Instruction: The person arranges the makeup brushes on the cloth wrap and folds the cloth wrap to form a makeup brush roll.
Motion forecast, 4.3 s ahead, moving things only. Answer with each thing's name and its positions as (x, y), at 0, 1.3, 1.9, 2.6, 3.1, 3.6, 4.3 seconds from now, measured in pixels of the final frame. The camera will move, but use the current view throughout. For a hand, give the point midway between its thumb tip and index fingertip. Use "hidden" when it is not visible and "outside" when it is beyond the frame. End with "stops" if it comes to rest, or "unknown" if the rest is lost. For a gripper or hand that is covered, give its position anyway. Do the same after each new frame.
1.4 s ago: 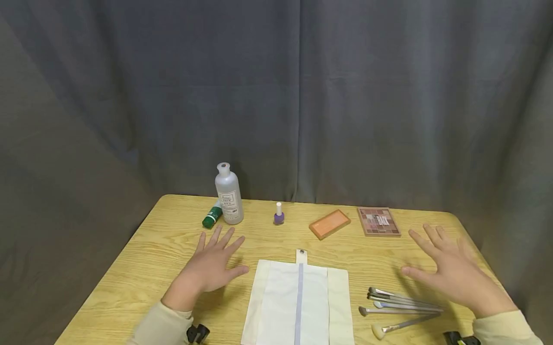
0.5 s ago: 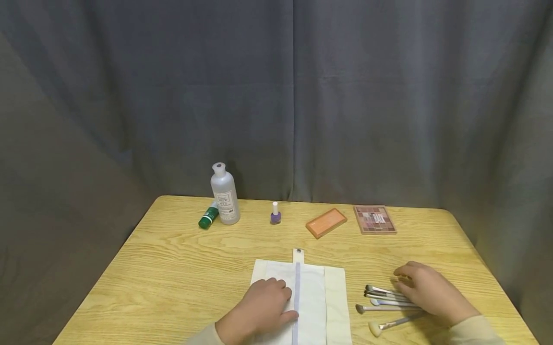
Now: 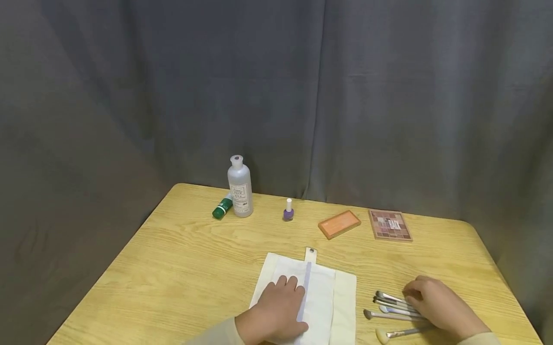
silver brush with angled head: (406, 303) (409, 301) (410, 295) (362, 251) (314, 250) (293, 256) (283, 285)
left hand: (304, 306) (276, 295) (274, 293) (275, 294) (276, 295) stops
right hand: (397, 290) (395, 292) (394, 289) (356, 228) (319, 221) (298, 230) (284, 254)

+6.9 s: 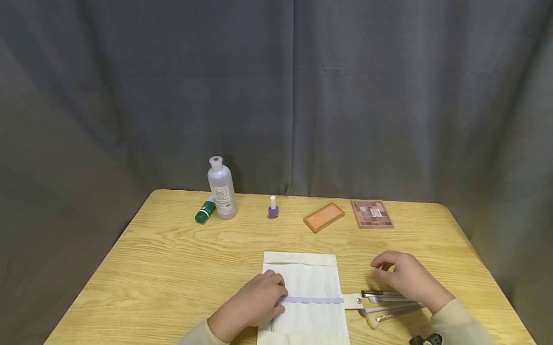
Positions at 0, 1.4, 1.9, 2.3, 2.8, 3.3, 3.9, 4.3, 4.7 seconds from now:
slim brush with dark head: (393, 295) (389, 280) (362, 247) (334, 242) (305, 253) (293, 266) (293, 278) (290, 292) (289, 303)
right hand: (366, 264) (374, 274) (352, 228) (334, 218) (310, 224) (295, 237) (293, 249) (289, 259) (289, 269)

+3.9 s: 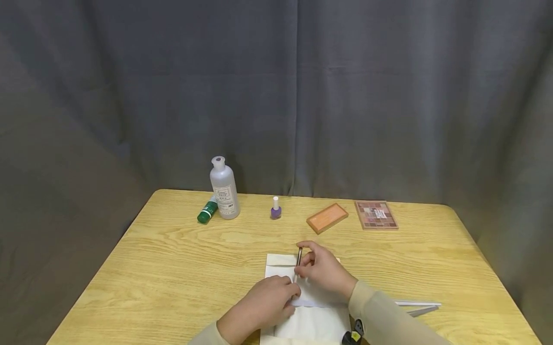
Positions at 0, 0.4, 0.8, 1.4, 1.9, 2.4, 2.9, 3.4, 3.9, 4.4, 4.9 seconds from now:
slim brush with dark head: (296, 280) (293, 294) (292, 305) (292, 310) (290, 315) hidden hidden hidden hidden hidden hidden
thin white brush with small tip: (402, 302) (402, 302) (402, 302) (402, 302) (402, 302) (402, 302) (402, 302) (399, 297) (396, 287) (374, 251) (343, 242)
left hand: (297, 296) (299, 297) (298, 297) (297, 301) (297, 301) (307, 303) stops
right hand: (296, 251) (292, 261) (292, 271) (292, 278) (321, 272) (364, 274) (378, 289) (379, 291) (375, 279) (358, 236) (341, 221)

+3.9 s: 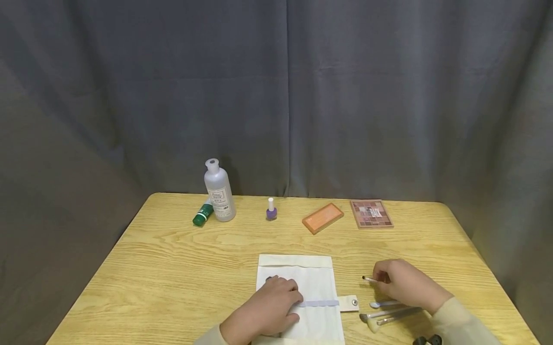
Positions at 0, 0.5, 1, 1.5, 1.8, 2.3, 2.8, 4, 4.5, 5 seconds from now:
thin white brush with small tip: (391, 286) (368, 250) (337, 242) (305, 260) (303, 263) (302, 270) (301, 284) (300, 311) (300, 314) hidden
left hand: (300, 302) (301, 304) (302, 304) (302, 304) (301, 304) (302, 304) (303, 304) (302, 306) (304, 305) (308, 311)
right hand: (370, 278) (353, 235) (335, 221) (307, 229) (304, 231) (302, 241) (299, 252) (298, 280) (309, 274) (351, 279)

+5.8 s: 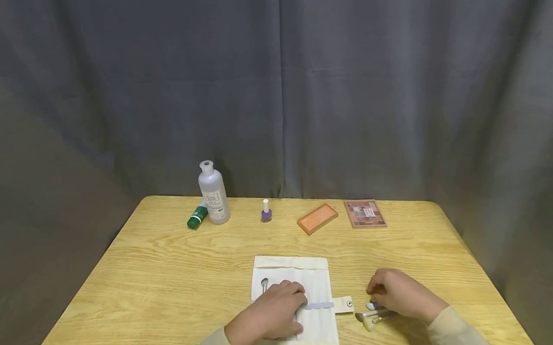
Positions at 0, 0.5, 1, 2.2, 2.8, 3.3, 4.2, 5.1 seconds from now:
lavender brush: (395, 303) (394, 302) (389, 279) (319, 261) (309, 270) (306, 279) (308, 307) (308, 317)
right hand: (364, 290) (372, 295) (367, 265) (319, 234) (306, 241) (302, 249) (302, 272) (306, 282)

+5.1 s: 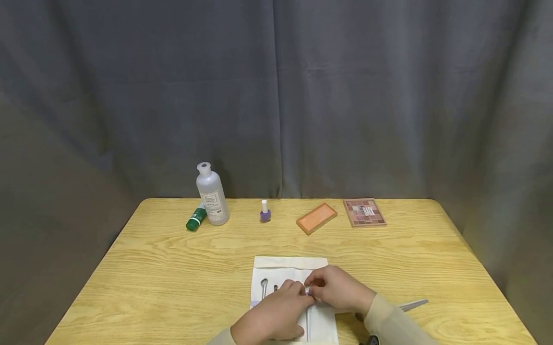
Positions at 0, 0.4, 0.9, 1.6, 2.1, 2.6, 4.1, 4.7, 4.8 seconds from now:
silver brush with gray-brown head: hidden hidden (391, 310) (392, 311) (391, 306) (380, 280) (318, 264) (317, 285) (315, 291)
left hand: (307, 308) (314, 309) (315, 312) stops
right hand: (306, 282) (324, 270) (359, 284) (361, 299) (363, 304) (357, 272) (316, 236) (311, 253) (310, 258)

